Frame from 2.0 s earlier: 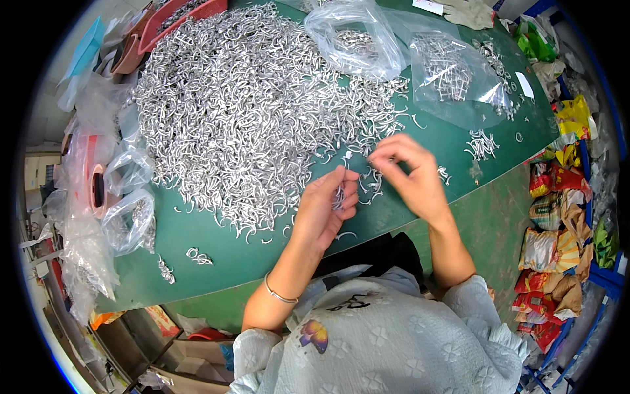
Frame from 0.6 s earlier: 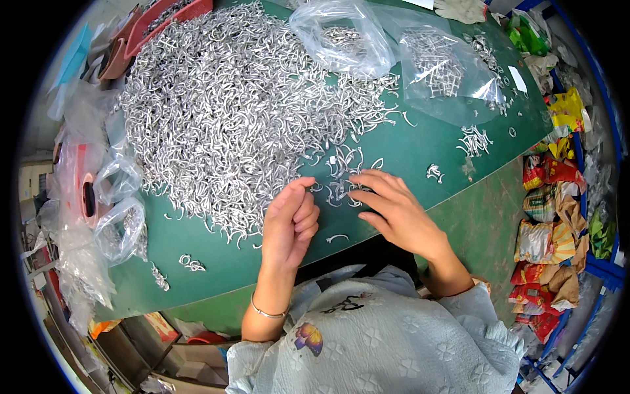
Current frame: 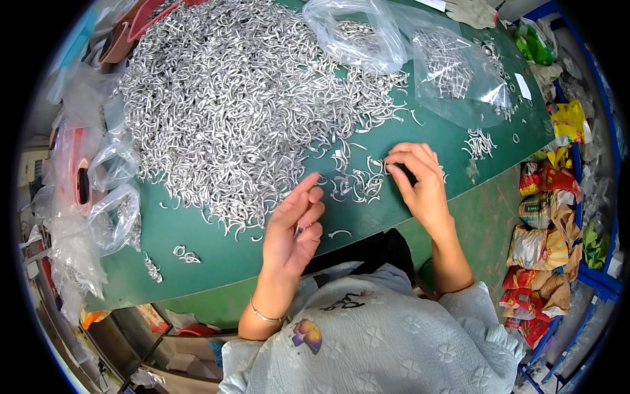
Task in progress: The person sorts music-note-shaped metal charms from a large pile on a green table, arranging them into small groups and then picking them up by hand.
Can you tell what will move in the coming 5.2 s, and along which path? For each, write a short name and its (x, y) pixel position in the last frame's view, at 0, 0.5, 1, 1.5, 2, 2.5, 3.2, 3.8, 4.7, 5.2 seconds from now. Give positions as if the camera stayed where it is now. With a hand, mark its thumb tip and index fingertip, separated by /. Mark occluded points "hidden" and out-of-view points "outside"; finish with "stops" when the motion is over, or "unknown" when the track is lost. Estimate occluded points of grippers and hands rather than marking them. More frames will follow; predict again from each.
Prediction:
left hand: (302, 193)/(317, 175) (301, 203)/(311, 187) (295, 204)/(308, 196) stops
right hand: (388, 172)/(389, 166) (385, 160)/(385, 155) (360, 174)/(359, 166) (348, 177)/(341, 169) (373, 157)/(365, 157) (357, 166)/(357, 160) (364, 166)/(367, 156) (357, 157)/(361, 151) (354, 165)/(351, 162) (351, 161)/(350, 155)

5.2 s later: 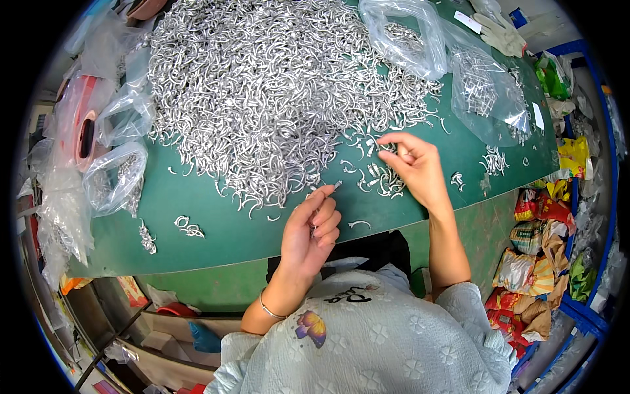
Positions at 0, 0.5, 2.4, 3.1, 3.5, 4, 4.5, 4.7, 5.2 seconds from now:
small handful of silver charms: (411, 154) (411, 150) (399, 177) (401, 170) (402, 166) (440, 163) (469, 161) (479, 160) hidden
right hand: (379, 155)/(379, 149) (431, 125)/(425, 145) (376, 177)/(375, 175) (360, 177)/(364, 166) (423, 152)/(407, 141) (441, 141)/(447, 133) (459, 137)/(454, 137) (494, 144)/(485, 148) (464, 162)/(456, 166)

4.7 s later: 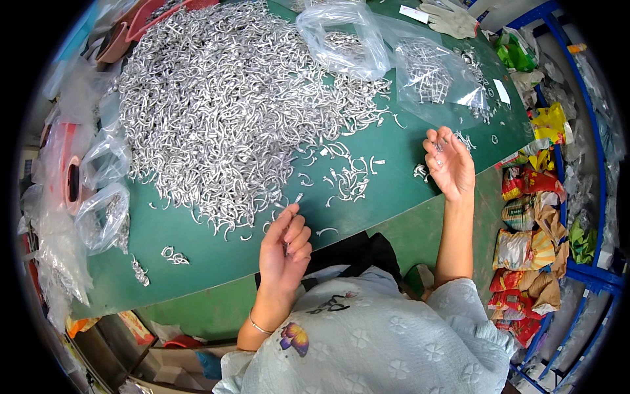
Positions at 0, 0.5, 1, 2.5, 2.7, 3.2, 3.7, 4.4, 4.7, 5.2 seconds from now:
bunch of silver metal charms: (285, 247) (287, 248) (286, 249) (322, 239) (322, 240) (323, 245) (323, 248) (323, 251) (316, 245) (317, 240)
silver music-note charm: hidden hidden hidden (354, 225) (355, 227) (367, 234) (366, 237) (367, 243) (352, 238) (350, 233)
left hand: (285, 213)/(294, 207) (289, 214)/(297, 208) (286, 217)/(295, 209) (351, 229)/(355, 220) (351, 231)/(357, 220) (354, 235)/(360, 227) (352, 238)/(361, 230) (353, 242)/(359, 234) (341, 236)/(349, 235) (338, 230)/(346, 232)
right hand: (452, 128)/(444, 134) (426, 152)/(419, 158) (397, 168)/(401, 162) (358, 232)/(363, 219) (360, 232)/(362, 219) (362, 238)/(372, 227) (364, 243)/(375, 234) (360, 246)/(374, 237) (352, 246)/(359, 237) (355, 240)/(363, 233)

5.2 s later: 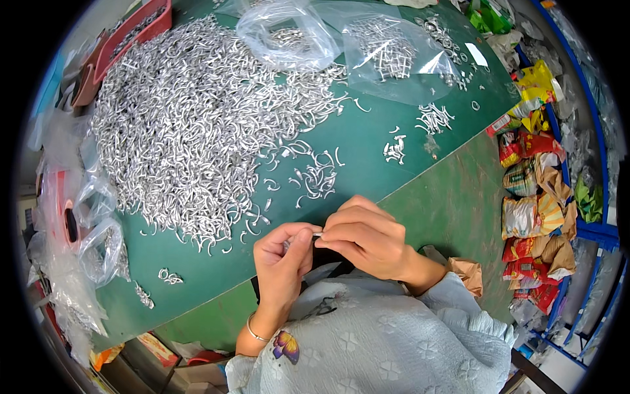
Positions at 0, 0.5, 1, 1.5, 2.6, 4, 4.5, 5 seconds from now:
bunch of silver metal charms: (286, 245) (293, 236) (299, 228) (305, 220) (309, 216) (310, 228) stops
silver music-note charm: (318, 233) (330, 229) (342, 219) (398, 148) hidden hidden hidden hidden
silver music-note charm: hidden hidden hidden hidden (333, 204) (337, 213) stops
left hand: (306, 232)/(317, 232) (314, 228)/(325, 227) (324, 216)/(332, 220) (323, 210)/(328, 209) (325, 200)/(333, 187) (330, 213)/(337, 197) (329, 211)/(332, 201) (331, 218)/(331, 206)
right hand: (324, 240)/(328, 232) (332, 235)/(344, 224) (340, 228)/(355, 210) (396, 158)/(405, 146) (361, 177)/(364, 167) (394, 157)/(397, 148) (340, 230)/(342, 209) (341, 225)/(339, 208)

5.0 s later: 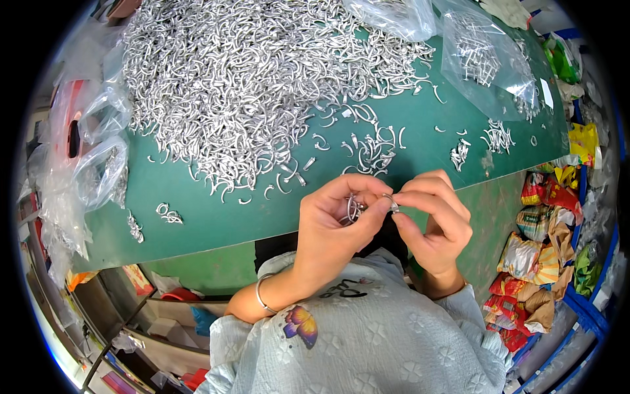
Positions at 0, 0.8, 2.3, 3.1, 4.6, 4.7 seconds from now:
bunch of silver metal charms: (352, 209) (197, 248) hidden hidden hidden hidden
left hand: (386, 203)/(388, 190) (202, 226)/(200, 220) (151, 235)/(150, 231) (262, 192)/(262, 183) (294, 198)/(287, 186) (293, 198)/(286, 187)
right hand: (388, 213)/(398, 196) (455, 132)/(456, 127) (346, 144)/(334, 110) (332, 171)/(329, 160) (336, 151)/(338, 147) (338, 151)/(340, 146)

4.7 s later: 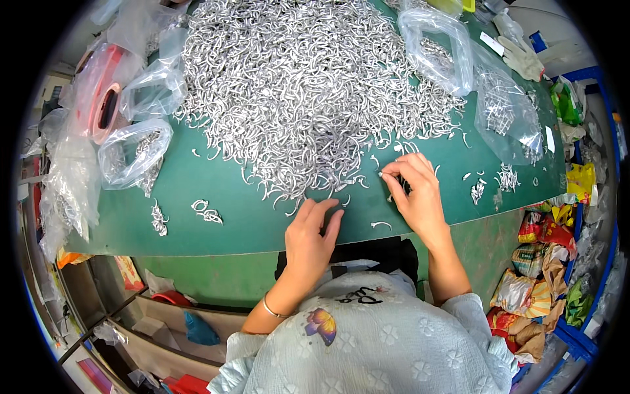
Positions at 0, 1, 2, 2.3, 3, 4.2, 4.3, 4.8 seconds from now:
silver music-note charm: hidden (360, 207) (474, 191) hidden hidden hidden hidden hidden
bunch of curved silver charms: hidden (328, 215) (326, 225) (342, 231) hidden hidden hidden hidden
left hand: (339, 214)/(336, 203) (352, 209)/(356, 199) (356, 220)/(356, 204) (368, 228)/(370, 214) (369, 217)/(369, 210) (360, 217)/(348, 197) (357, 217)/(345, 200) (346, 214)/(356, 206)
right hand: (385, 178)/(388, 174) (367, 216)/(366, 205) (480, 191)/(477, 188) (455, 197)/(460, 179) (410, 204)/(413, 196) (361, 191)/(361, 189) (350, 201)/(350, 199) (352, 199)/(351, 196)

